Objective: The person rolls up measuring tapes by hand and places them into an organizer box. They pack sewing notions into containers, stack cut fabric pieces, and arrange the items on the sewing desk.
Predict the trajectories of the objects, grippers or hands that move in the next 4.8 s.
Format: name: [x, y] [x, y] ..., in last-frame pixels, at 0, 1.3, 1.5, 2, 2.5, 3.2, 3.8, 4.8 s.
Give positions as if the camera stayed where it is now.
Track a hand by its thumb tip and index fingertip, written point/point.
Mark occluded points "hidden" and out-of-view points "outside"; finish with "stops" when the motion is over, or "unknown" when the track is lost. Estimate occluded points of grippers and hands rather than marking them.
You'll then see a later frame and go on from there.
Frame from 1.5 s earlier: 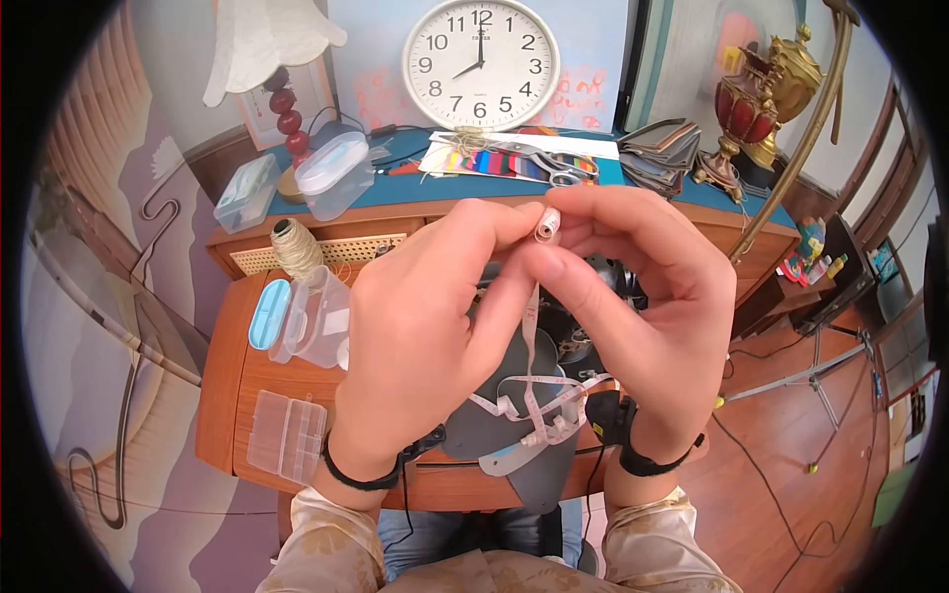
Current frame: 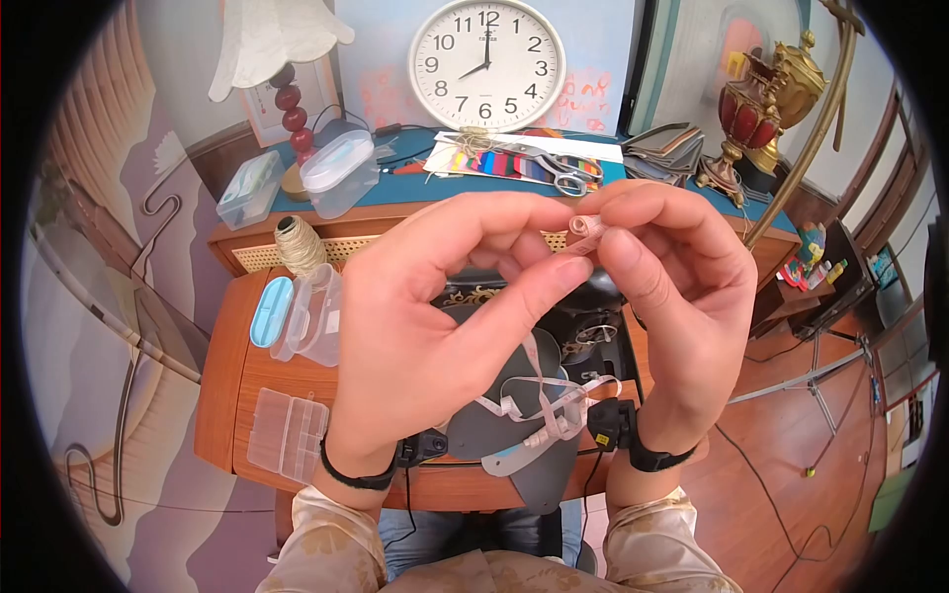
pale pink measuring tape: [584, 231] [573, 224] [568, 226] [571, 234] [557, 230] [574, 240] [572, 226] [565, 238]
left hand: [559, 274]/[558, 208] [549, 242]/[549, 192] [552, 249]/[549, 192] [555, 259]/[552, 202] [538, 259]/[541, 216] [539, 260]/[540, 235] [524, 242]/[523, 196] [539, 260]/[555, 208]
right hand: [617, 251]/[615, 202] [601, 250]/[611, 180] [598, 249]/[604, 192] [611, 236]/[608, 181] [573, 240]/[570, 202] [614, 218]/[593, 190] [590, 229]/[577, 195] [605, 221]/[588, 181]

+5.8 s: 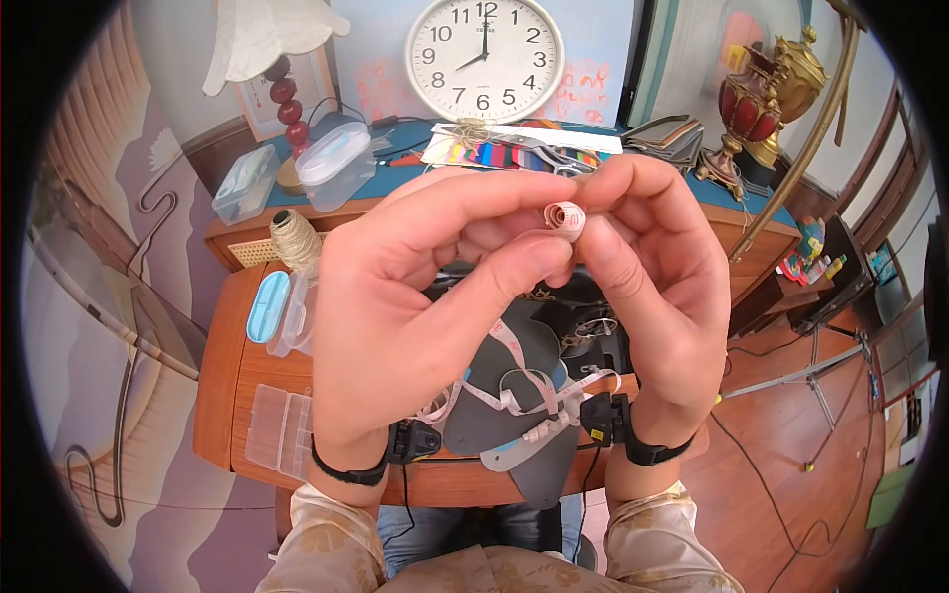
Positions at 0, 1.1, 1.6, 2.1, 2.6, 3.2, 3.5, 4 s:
pale pink measuring tape: [565, 221] [568, 223] [567, 236] [551, 215] [557, 223] [546, 211] [550, 218] [545, 229]
left hand: [548, 250]/[543, 182] [537, 251]/[530, 189] [543, 256]/[556, 206] [530, 231]/[523, 211] [525, 245]/[543, 182] [521, 232]/[527, 185] [534, 245]/[543, 186] [530, 258]/[524, 219]
right hand: [597, 233]/[588, 181] [597, 228]/[578, 191] [598, 223]/[584, 181] [574, 253]/[581, 190] [604, 205]/[585, 169] [566, 240]/[568, 176] [588, 233]/[586, 176] [566, 245]/[571, 191]

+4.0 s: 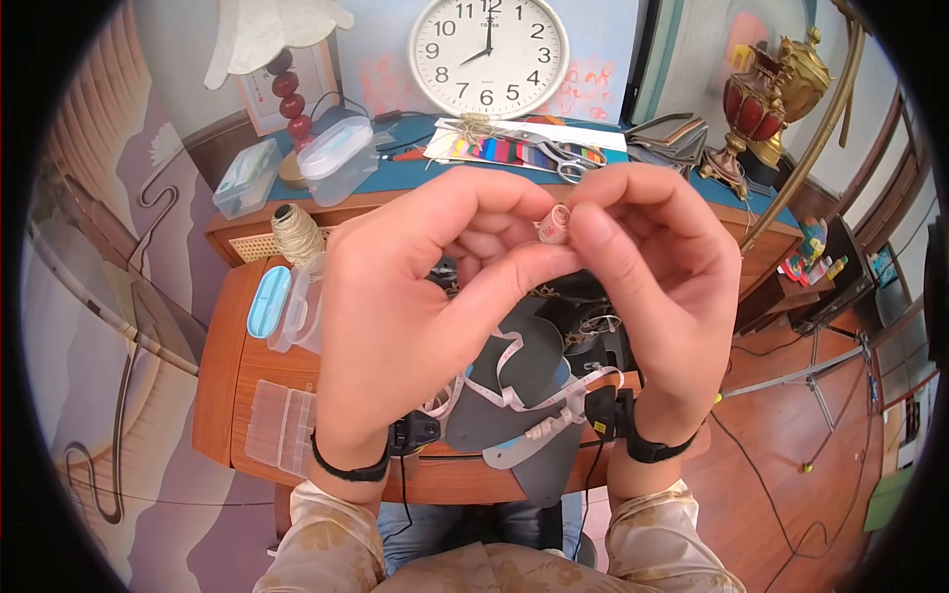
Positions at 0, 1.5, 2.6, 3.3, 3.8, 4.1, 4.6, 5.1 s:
pale pink measuring tape: [556, 224] [573, 229] [548, 206] [563, 205] [584, 203] [578, 203] [569, 196] [556, 196]
left hand: [540, 253]/[534, 213] [541, 253]/[553, 186] [511, 220]/[526, 183] [531, 232]/[530, 189] [525, 232]/[533, 180] [528, 237]/[535, 174] [528, 237]/[538, 155] [533, 235]/[520, 175]
right hand: [577, 240]/[583, 186] [609, 213]/[594, 168] [585, 214]/[583, 162] [580, 225]/[576, 167] [614, 206]/[596, 150] [597, 225]/[579, 160] [599, 231]/[590, 159] [605, 222]/[591, 166]

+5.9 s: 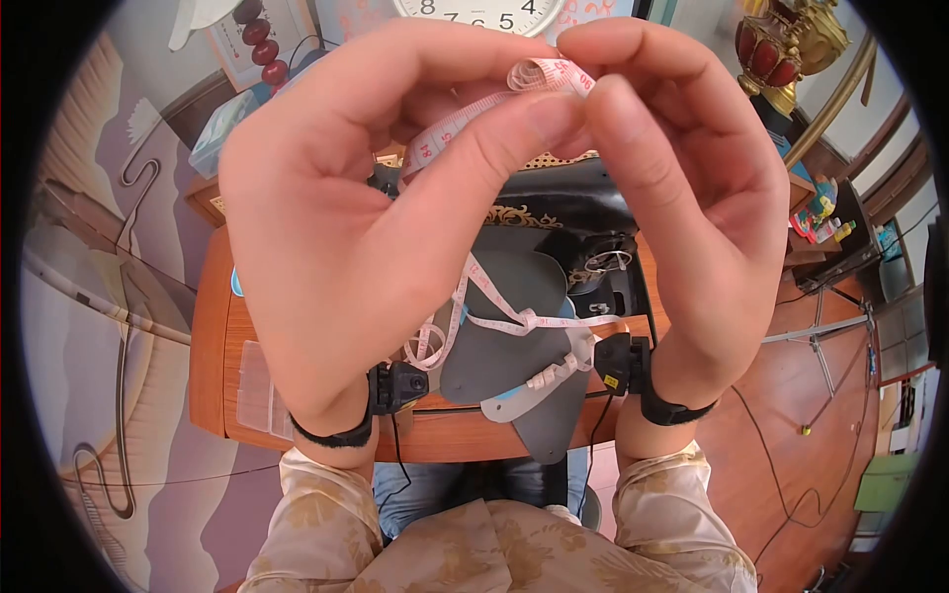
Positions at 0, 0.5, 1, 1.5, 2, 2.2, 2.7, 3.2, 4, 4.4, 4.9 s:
pale pink measuring tape: [552, 79] [586, 108] [554, 87] [593, 89] [610, 77] [612, 77] [590, 88] [586, 87] [598, 99] [556, 97] [604, 95]
left hand: [523, 116]/[513, 50] [577, 138]/[610, 56] [520, 116]/[515, 55] [562, 130]/[575, 51] [547, 120]/[557, 44] [531, 127]/[529, 49] [518, 129]/[517, 41] [531, 123]/[536, 40] [553, 142]/[570, 59] [540, 143]/[544, 72] [540, 128]/[535, 70]
right hand: [638, 104]/[592, 35] [653, 86]/[582, 3] [582, 116]/[579, 18] [637, 128]/[620, 61] [668, 89]/[642, 15] [647, 97]/[621, 16] [645, 85]/[591, 28] [636, 78]/[593, 30] [658, 70]/[593, 29] [613, 71]/[589, 18] [657, 69]/[617, 30]

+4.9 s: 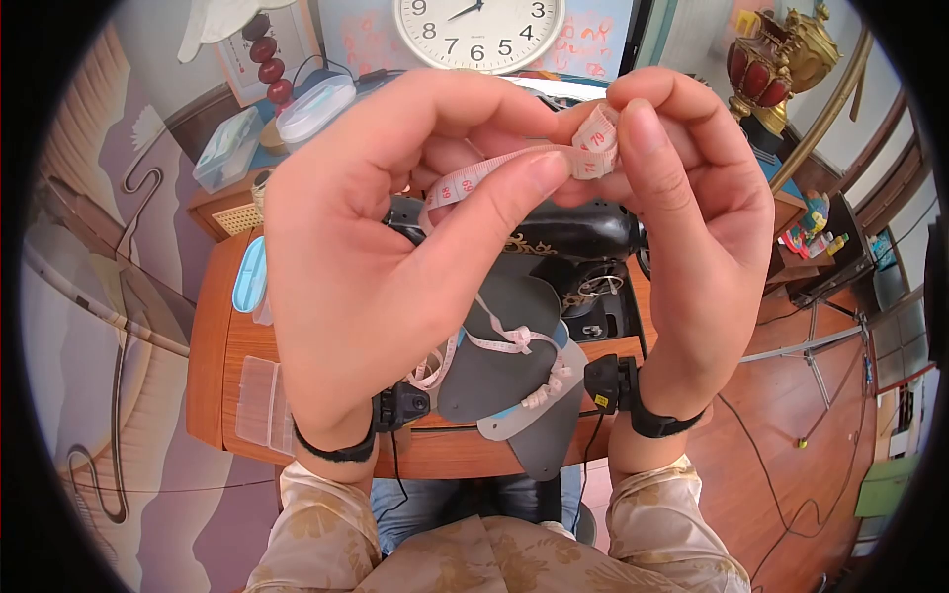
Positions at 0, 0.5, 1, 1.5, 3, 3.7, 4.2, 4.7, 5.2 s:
pale pink measuring tape: [595, 142] [587, 119] [568, 130] [555, 135] [552, 116] [543, 137] [602, 140] [596, 144] [575, 162]
left hand: [537, 173]/[535, 119] [525, 178]/[517, 126] [533, 181]/[530, 91] [524, 165]/[530, 123] [525, 152]/[524, 76] [525, 176]/[520, 106] [563, 208]/[545, 71] [538, 184]/[531, 49] [546, 197]/[554, 117]
right hand: [642, 118]/[608, 80] [616, 144]/[603, 72] [622, 137]/[594, 74] [607, 141]/[595, 86] [600, 140]/[568, 79] [579, 156]/[564, 97] [647, 113]/[603, 93] [644, 113]/[586, 97] [628, 108]/[583, 79]

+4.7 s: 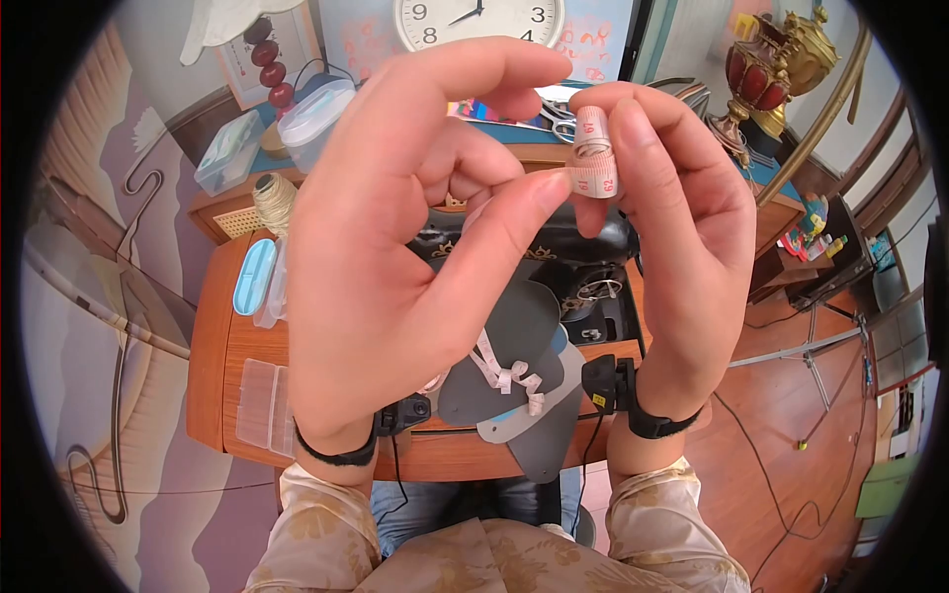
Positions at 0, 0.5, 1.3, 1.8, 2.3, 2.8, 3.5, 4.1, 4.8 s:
pale pink measuring tape: [593, 153] [573, 170] [564, 156] [571, 157] [555, 137] [553, 154] [570, 175] [560, 171] [556, 145]
left hand: [537, 192]/[530, 60] [545, 204]/[553, 126] [539, 183]/[553, 124] [537, 187]/[562, 118] [537, 175]/[542, 128] [537, 192]/[546, 127] [552, 212]/[554, 143] [553, 215]/[551, 142] [547, 165]/[547, 170]
right hand: [640, 122]/[583, 106] [625, 117]/[581, 88] [615, 131]/[569, 92] [623, 131]/[574, 95] [600, 164]/[566, 101] [608, 144]/[574, 85] [614, 136]/[585, 106] [607, 138]/[567, 107] [584, 171]/[559, 109]

